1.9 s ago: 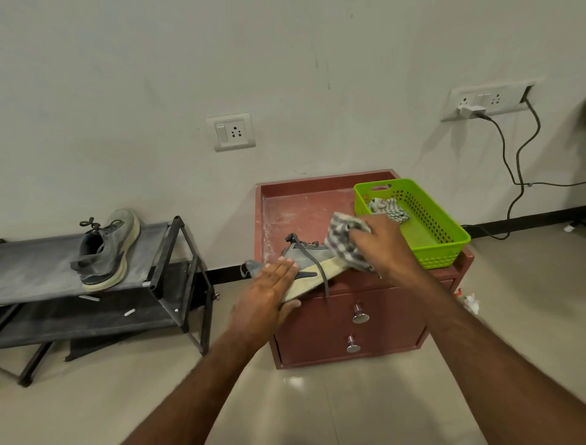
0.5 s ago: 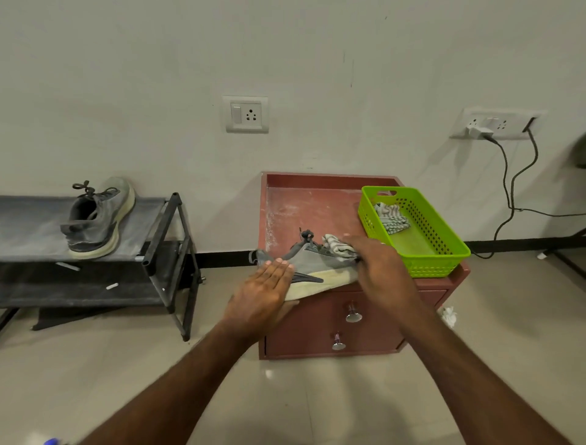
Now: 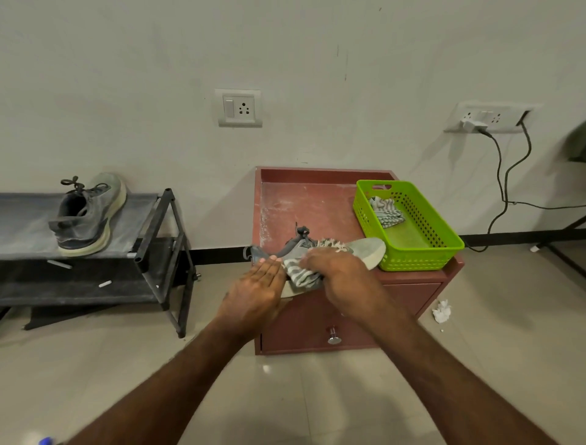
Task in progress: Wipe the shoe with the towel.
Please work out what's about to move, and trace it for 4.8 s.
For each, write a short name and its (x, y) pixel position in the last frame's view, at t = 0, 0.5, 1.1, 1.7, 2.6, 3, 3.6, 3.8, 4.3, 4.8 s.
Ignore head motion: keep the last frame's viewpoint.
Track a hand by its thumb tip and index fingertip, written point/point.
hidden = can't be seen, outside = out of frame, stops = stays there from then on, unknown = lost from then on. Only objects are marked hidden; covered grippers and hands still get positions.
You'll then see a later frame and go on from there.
grey sneaker: (307, 252) (309, 253) (309, 258) (314, 260) (291, 245) (291, 248) (292, 251) (295, 253) (291, 246) (293, 245)
checkered towel: (305, 271) (304, 277) (365, 242) (304, 283) (311, 266) (322, 267) (346, 261) (364, 253) (339, 271) (338, 266)
left hand: (273, 305)/(276, 267) (280, 306)/(278, 268) (296, 281)/(287, 251) (271, 312)/(276, 278) (258, 284)/(272, 245) (255, 268)/(271, 241) (248, 273)/(267, 243) (251, 268)/(269, 240) (284, 267)/(290, 245) (284, 267)/(290, 246)
right hand: (320, 279)/(302, 267) (321, 286)/(306, 271) (378, 249)/(370, 233) (313, 288)/(298, 276) (330, 278)/(310, 255) (332, 269)/(319, 258) (361, 281)/(337, 271) (372, 262)/(358, 245) (355, 284)/(331, 275) (342, 277)/(324, 264)

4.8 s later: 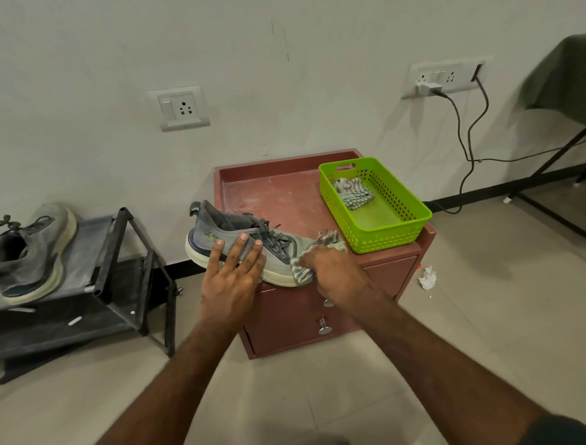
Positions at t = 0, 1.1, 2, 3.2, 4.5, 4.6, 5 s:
checkered towel: (309, 259) (308, 249) (307, 258) (307, 260) (316, 256) (326, 250) (300, 265)
left hand: (253, 271)/(256, 248) (254, 273)/(257, 247) (251, 272)/(257, 247) (252, 271)/(255, 248) (231, 270)/(221, 236) stops
right hand: (315, 270)/(296, 260) (312, 261)/(293, 248) (321, 259)/(301, 257) (311, 265)/(297, 258) (322, 262)/(313, 253) (334, 246)/(325, 238) (315, 280)/(286, 264)

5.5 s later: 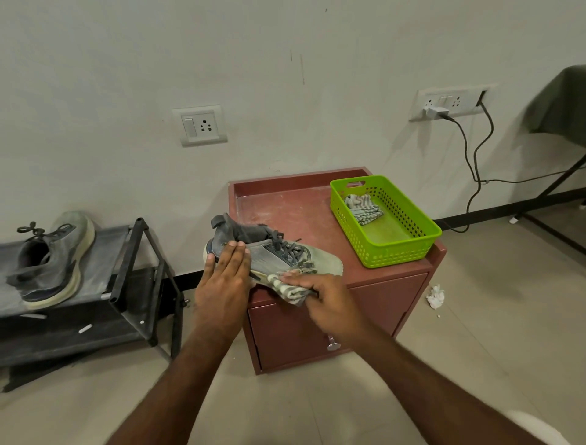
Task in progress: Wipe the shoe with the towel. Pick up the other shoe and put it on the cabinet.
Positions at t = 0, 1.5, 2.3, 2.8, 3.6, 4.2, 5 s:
grey sneaker: (270, 259) (289, 248) (302, 210) (312, 208) stops
grey sneaker: (54, 260) (54, 260) (54, 260) (54, 260) (54, 260) (54, 260) (71, 256)
checkered towel: (291, 287) (322, 263) (341, 245) stops
left hand: (249, 283)/(241, 251) (286, 267)/(251, 250) (317, 247)/(305, 213) (312, 252)/(299, 224) (290, 279)/(285, 260) (93, 290)/(82, 285) (43, 270)/(36, 273)
right hand: (309, 295)/(285, 275) (324, 262)/(331, 261) (352, 238)/(349, 225) (354, 241)/(359, 230) (351, 248)/(346, 234) (136, 285)/(135, 283) (97, 276)/(95, 278)

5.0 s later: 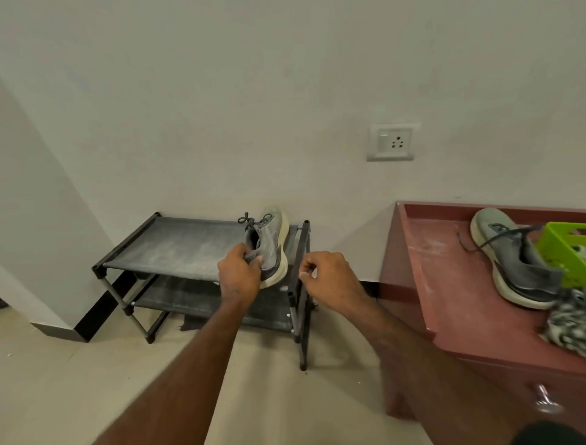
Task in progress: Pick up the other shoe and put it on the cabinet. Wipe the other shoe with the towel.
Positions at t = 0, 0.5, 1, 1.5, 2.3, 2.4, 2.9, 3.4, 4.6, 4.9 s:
grey sneaker: (267, 246) (466, 268) (489, 299) (489, 297) (491, 300) (490, 301) (476, 285) (488, 304) (484, 302) (482, 309)
checkered towel: (568, 323) (568, 323) (582, 317) (566, 349) (555, 335) (560, 332) (483, 303) (547, 290) (505, 327) (556, 314)
left hand: (260, 256)/(255, 257) (472, 309)/(461, 320) (507, 339)/(504, 342) (503, 332)/(492, 334) (520, 334)/(499, 335) (511, 330)/(493, 333) (479, 328)/(485, 323) (475, 325)/(482, 324) (491, 334)/(480, 322) (483, 333)/(471, 323)
right hand: (301, 274)/(301, 276) (563, 352)/(550, 328) outside outside/(580, 359) (576, 313)/(574, 313) (579, 309)/(575, 316) (496, 327)/(474, 298) (556, 314)/(542, 275) (518, 347)/(495, 312) (568, 316)/(556, 286)

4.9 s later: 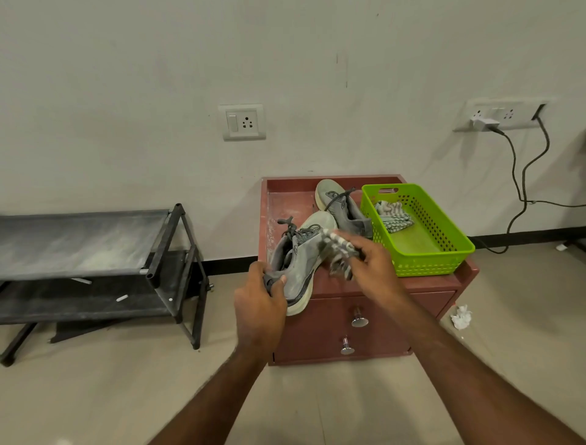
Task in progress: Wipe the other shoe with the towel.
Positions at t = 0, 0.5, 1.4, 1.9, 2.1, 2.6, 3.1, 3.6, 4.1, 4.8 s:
checkered towel: (339, 251) (322, 276) (346, 217) (348, 220) (321, 239) (353, 215) (329, 243) (298, 284) (287, 296) (336, 237)
left hand: (281, 274)/(274, 268) (276, 273)/(272, 270) (271, 266)/(267, 264) (270, 266)/(267, 263) (271, 265)/(268, 262) (273, 266)/(269, 262) (272, 266)/(268, 263) stops
right hand: (341, 251)/(332, 230) (323, 277)/(308, 266) (343, 239)/(330, 218) (354, 234)/(343, 215) (327, 249)/(312, 231) (348, 234)/(338, 214) (334, 249)/(326, 231) (306, 293)/(291, 288) (318, 312)/(279, 305) (338, 254)/(325, 232)

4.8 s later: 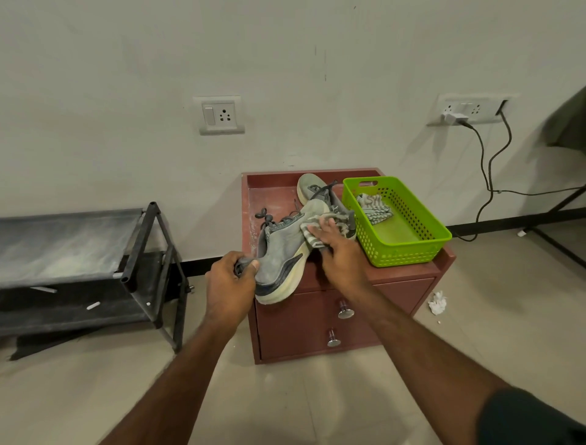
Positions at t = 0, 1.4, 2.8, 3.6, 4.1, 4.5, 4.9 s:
grey sneaker: (286, 249) (284, 243) (281, 238) (285, 242) (279, 248) (287, 242) (273, 246)
checkered towel: (322, 229) (319, 245) (269, 258) (264, 268) (333, 232) (260, 286) (294, 249)
left hand: (255, 260)/(256, 259) (253, 256)/(249, 257) (243, 259)/(249, 262) (240, 260)/(247, 266) stops
right hand: (324, 246)/(311, 225) (326, 259)/(310, 239) (286, 273)/(260, 254) (278, 284)/(251, 271) (341, 253)/(325, 232) (278, 313)/(251, 324) (310, 265)/(289, 240)

